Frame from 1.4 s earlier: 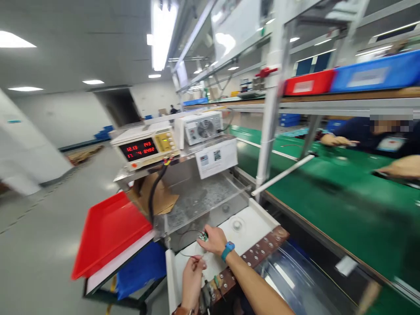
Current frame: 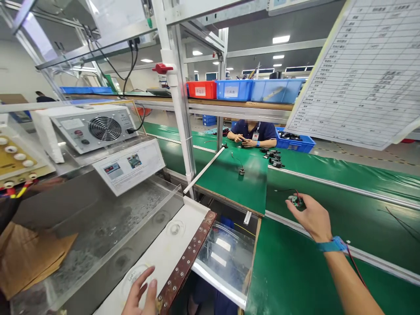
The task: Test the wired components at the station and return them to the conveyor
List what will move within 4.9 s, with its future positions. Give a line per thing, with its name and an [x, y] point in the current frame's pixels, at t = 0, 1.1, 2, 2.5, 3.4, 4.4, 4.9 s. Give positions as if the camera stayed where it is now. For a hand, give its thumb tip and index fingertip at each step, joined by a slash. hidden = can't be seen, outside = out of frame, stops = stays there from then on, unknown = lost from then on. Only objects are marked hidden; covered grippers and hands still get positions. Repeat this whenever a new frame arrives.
small wired circuit module: [297, 201] [126, 290] [133, 284] [132, 285] [129, 288] [241, 170] [238, 169]
left hand: [153, 274]/[152, 266] outside [143, 304]/[146, 305] [145, 301]/[146, 306] [144, 303]/[140, 313] unknown
right hand: [289, 201]/[294, 196] [122, 305]/[135, 281] [129, 298]/[132, 281] [129, 298]/[131, 281] [127, 300]/[129, 286] [239, 171]/[242, 170] [290, 192]/[296, 189]

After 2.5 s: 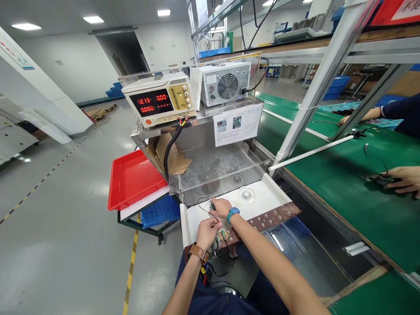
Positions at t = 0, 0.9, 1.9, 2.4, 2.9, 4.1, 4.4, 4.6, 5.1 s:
small wired circuit module: [213, 206] [211, 206] [383, 178] [371, 172] stops
small wired circuit module: hidden hidden outside outside outside [210, 207] [210, 208] [211, 207] [212, 205]
right hand: [211, 211]/[213, 204] [210, 212]/[211, 205] [378, 178]/[386, 178] outside outside [206, 212]/[212, 204] [209, 212]/[213, 204] stops

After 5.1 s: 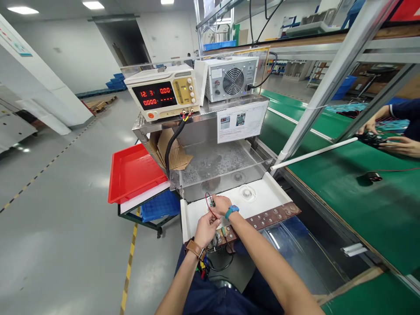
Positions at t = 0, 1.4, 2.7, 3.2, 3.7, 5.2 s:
small wired circuit module: [213, 202] [212, 202] [391, 188] [393, 181] stops
small wired circuit module: hidden hidden hidden outside outside [213, 201]
right hand: [211, 207]/[213, 200] [211, 207]/[212, 200] [386, 187]/[402, 188] outside outside [209, 208]/[213, 200]

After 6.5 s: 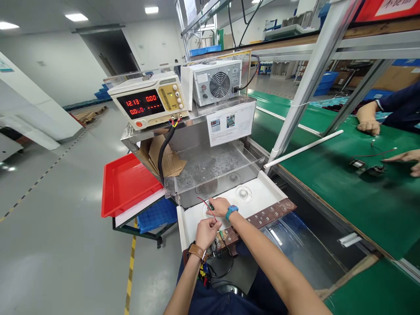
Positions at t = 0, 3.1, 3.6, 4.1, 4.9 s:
small wired circuit module: [211, 206] [367, 175] stops
small wired circuit module: hidden hidden hidden [236, 253] [206, 207]
left hand: [220, 221]/[219, 229] [212, 215]/[211, 210] unknown

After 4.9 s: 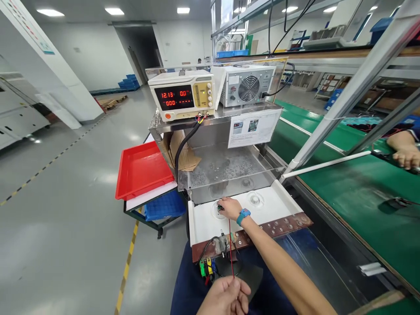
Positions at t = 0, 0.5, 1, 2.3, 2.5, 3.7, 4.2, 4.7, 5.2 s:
small wired circuit module: [220, 207] [224, 208] [224, 208] [223, 209] [223, 210] [331, 192] outside stops
small wired circuit module: hidden hidden hidden hidden hidden outside outside outside [276, 225]
left hand: [239, 276]/[247, 293] [236, 230]/[239, 233] [238, 223]/[233, 219] [238, 227]/[232, 226] [237, 228]/[231, 227] [239, 209]/[233, 204] unknown
right hand: [221, 212]/[219, 208] [228, 205]/[222, 203] [228, 205]/[224, 206] [227, 206]/[224, 207] [227, 206]/[223, 207] [332, 191]/[335, 194] outside outside [263, 227]/[259, 218]

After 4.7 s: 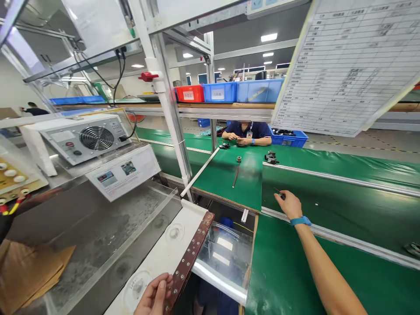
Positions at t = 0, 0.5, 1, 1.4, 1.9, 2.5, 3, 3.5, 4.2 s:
small wired circuit module: [283, 196] [144, 284] [117, 301] [113, 310] [122, 298] [122, 297] [120, 300] [119, 294] [239, 171]
right hand: [274, 194]/[276, 194] [151, 288]/[146, 280] [119, 309]/[127, 295] [130, 307]/[132, 294] [131, 303]/[130, 291] [131, 302]/[131, 290] [130, 304]/[130, 293] [125, 296]/[127, 288] [237, 172]/[241, 172]

